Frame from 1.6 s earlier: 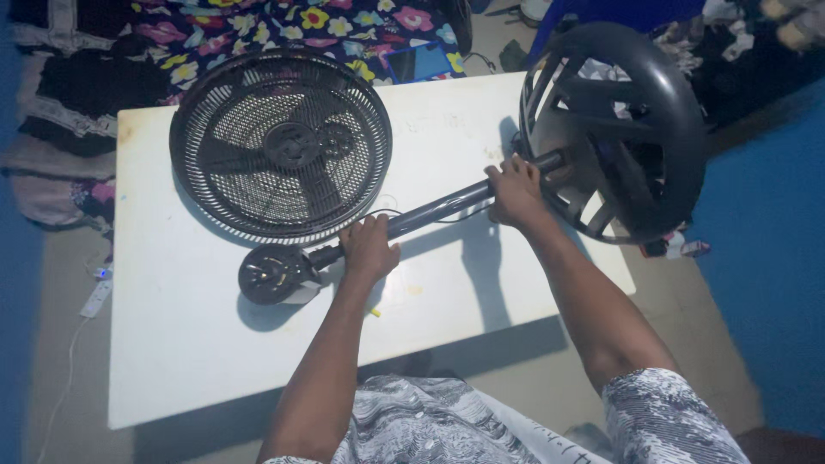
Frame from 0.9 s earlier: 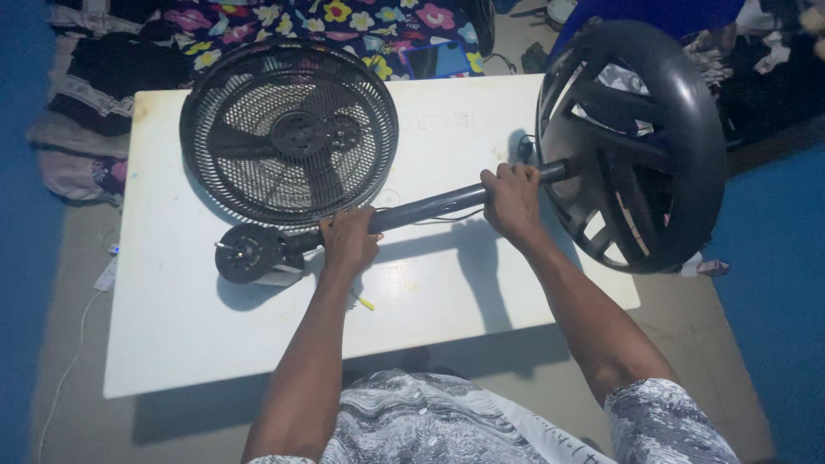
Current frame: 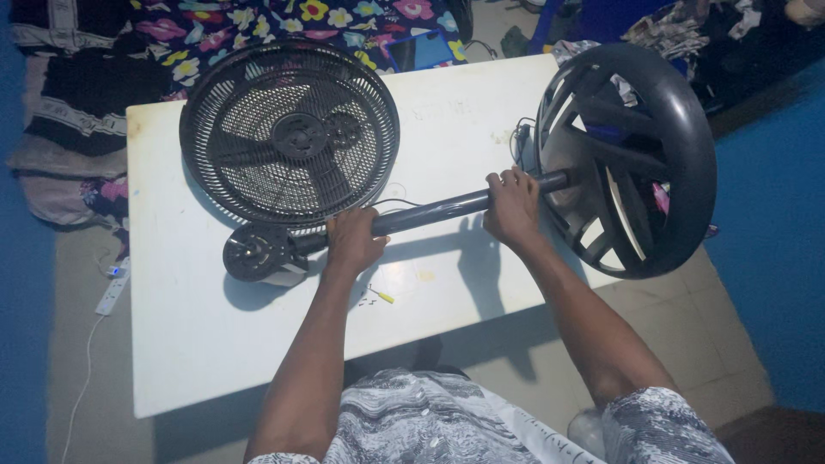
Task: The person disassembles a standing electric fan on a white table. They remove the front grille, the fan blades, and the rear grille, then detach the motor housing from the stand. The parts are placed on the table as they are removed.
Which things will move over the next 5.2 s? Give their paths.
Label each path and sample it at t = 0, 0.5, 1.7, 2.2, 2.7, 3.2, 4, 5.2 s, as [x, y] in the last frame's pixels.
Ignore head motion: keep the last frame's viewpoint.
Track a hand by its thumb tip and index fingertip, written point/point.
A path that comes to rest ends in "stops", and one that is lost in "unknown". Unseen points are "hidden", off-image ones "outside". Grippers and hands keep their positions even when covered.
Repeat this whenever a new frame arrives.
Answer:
black fan stand with motor and round base: [467, 204] [458, 202] [475, 186] stops
black power cord with plug: [518, 144] [518, 144] [462, 183] [459, 122] [465, 91] [444, 94] [413, 103] [392, 147]
left hand: [385, 242]/[378, 222] [394, 207]/[383, 190] [355, 158]/[358, 142] [390, 155]/[393, 162] [417, 182]/[397, 129] [374, 127]/[398, 108] [380, 99]/[390, 120] [378, 113]/[390, 155]
right hand: [496, 207]/[489, 181] [463, 202]/[471, 172] [400, 189]/[397, 181] [405, 140]/[406, 134] [425, 125]/[435, 99] [396, 144]/[395, 127] [421, 129]/[433, 95] [420, 98]/[412, 73]

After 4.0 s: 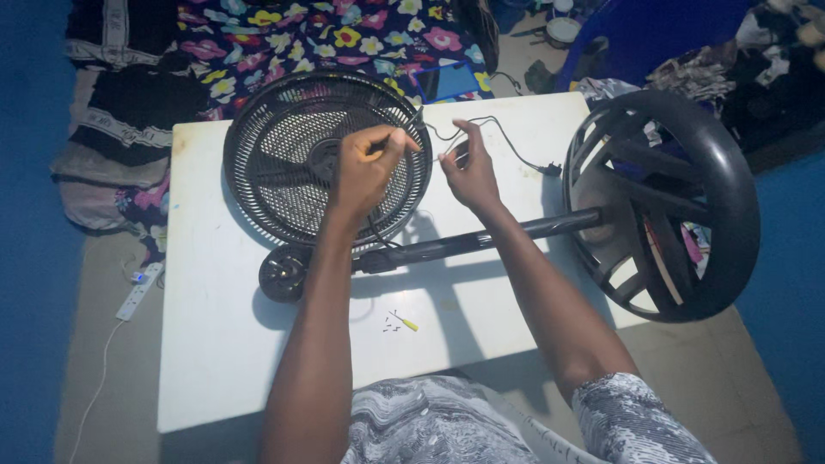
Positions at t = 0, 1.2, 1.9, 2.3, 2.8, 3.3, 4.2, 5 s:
black power cord with plug: [436, 131] [413, 172] [386, 198] [404, 215] [403, 160] [395, 146] [242, 172] [234, 175]
left hand: [407, 130]/[415, 150] [401, 139]/[410, 179] [328, 128]/[345, 170] [369, 161]/[374, 198] [413, 136]/[428, 155] [413, 146]/[414, 171] [221, 133]/[258, 149] [247, 159]/[266, 176]
right hand: [442, 155]/[455, 123] [444, 128]/[437, 105] [431, 197]/[427, 172] [455, 160]/[455, 151] [421, 189]/[420, 167] [430, 183]/[440, 146] [395, 189]/[392, 177] [352, 198]/[349, 196]

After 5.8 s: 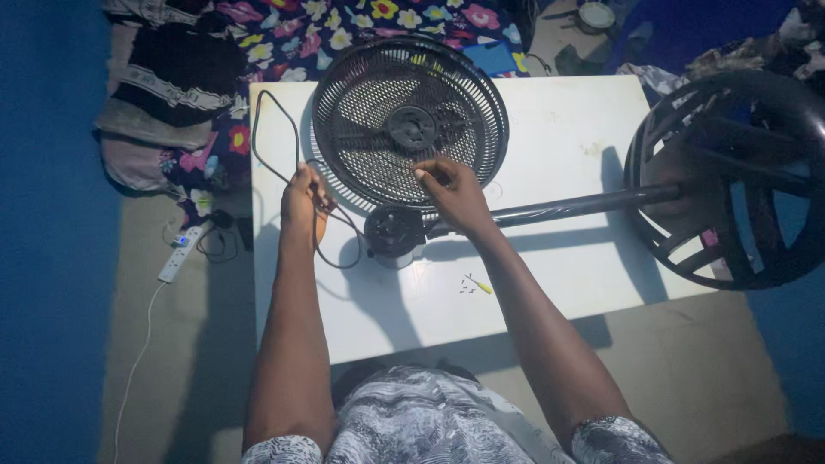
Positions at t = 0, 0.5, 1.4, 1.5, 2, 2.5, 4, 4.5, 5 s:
black power cord with plug: [294, 183] [308, 238] [312, 219] [308, 211] [304, 169] [305, 164] [334, 179] [337, 184] [308, 213]
left hand: [301, 164]/[313, 180] [310, 221]/[322, 235] [316, 222]/[310, 211] [314, 207]/[314, 203] [299, 181]/[310, 192] [325, 191]/[318, 193] [345, 200]/[308, 161] [343, 211]/[334, 206] [324, 232]/[312, 233]
right hand: [418, 173]/[415, 174] [423, 190]/[424, 191] [431, 188]/[420, 191] [423, 182]/[415, 176] [412, 169]/[419, 172] [420, 182]/[420, 179] [421, 193]/[425, 184] [424, 192]/[429, 179] [418, 193]/[422, 180]

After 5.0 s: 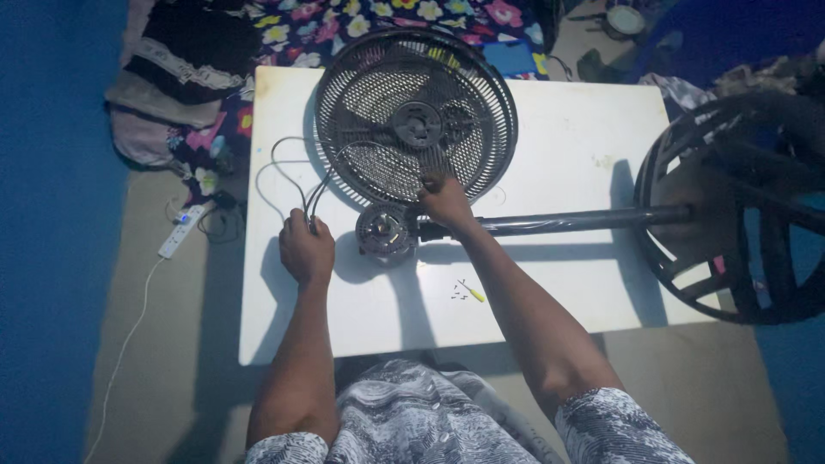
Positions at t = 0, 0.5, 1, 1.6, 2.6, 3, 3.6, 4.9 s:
black power cord with plug: [304, 200] [293, 239] [318, 243] stops
left hand: [320, 221]/[307, 221] [315, 254]/[297, 256] [310, 229]/[291, 223] [343, 197]/[341, 181] [418, 237]/[424, 214] [465, 250]/[471, 225] [556, 281]/[564, 254] [741, 215]/[749, 184]
right hand: [418, 190]/[424, 176] [409, 193]/[414, 175] [415, 197]/[421, 180] [468, 200]/[468, 186] [522, 239]/[518, 224] [551, 257]/[548, 238] [615, 289]/[612, 266] [780, 228]/[777, 204]

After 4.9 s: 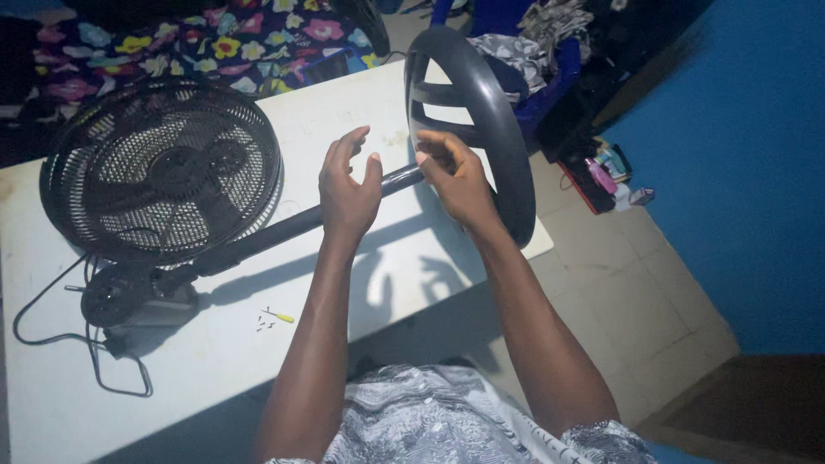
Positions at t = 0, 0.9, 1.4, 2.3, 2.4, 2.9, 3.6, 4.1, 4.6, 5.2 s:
black fan stand with motor and round base: [384, 184] [384, 184] [384, 184] [359, 195] [366, 193] [395, 190] [473, 159] [431, 148] [434, 139] [429, 135]
round base locking nut: hidden hidden hidden hidden [409, 168] [409, 168] [409, 168] [409, 168] [419, 153] [430, 152]
left hand: [375, 158]/[366, 128] [306, 185]/[281, 158] [351, 163]/[329, 140] [482, 181]/[432, 149] [481, 182]/[438, 146] [479, 181]/[442, 145] [500, 183]/[491, 165] [498, 169]/[460, 168] [498, 161]/[462, 162] [496, 161]/[461, 165]
right hand: [417, 157]/[417, 135] [328, 145]/[317, 113] [371, 103]/[361, 75] [455, 120]/[451, 109] [457, 126]/[450, 117] [460, 139]/[453, 131] [457, 140]/[449, 132] [460, 138]/[448, 128] [448, 150]/[436, 128] [448, 150]/[439, 133]

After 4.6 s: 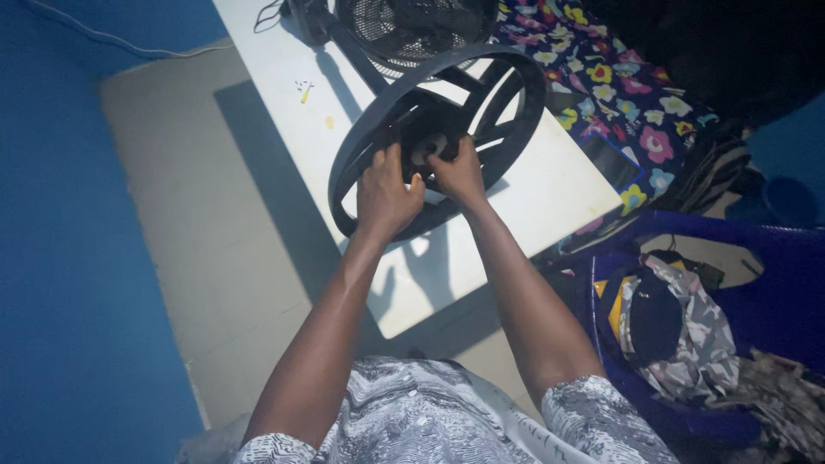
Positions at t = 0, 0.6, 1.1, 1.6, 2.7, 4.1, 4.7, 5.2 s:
black fan stand with motor and round base: [387, 97] [390, 93] [388, 90] [338, 86] [349, 102] [381, 83] [360, 85] [361, 90]
round base locking nut: [429, 148] [432, 154] [431, 153] [417, 143] [429, 157] [451, 157] [443, 149] [440, 159]
left hand: [418, 178]/[395, 143] [418, 178]/[396, 147] [419, 180]/[405, 141] [365, 126]/[348, 89] [394, 136]/[386, 135] [423, 116]/[439, 80] [405, 113]/[416, 73] [413, 121]/[424, 82]
right hand: [430, 156]/[446, 139] [423, 149]/[438, 138] [420, 155]/[435, 137] [410, 159]/[442, 147] [419, 182]/[429, 177] [432, 160]/[463, 135] [425, 160]/[453, 142] [421, 166]/[447, 139]

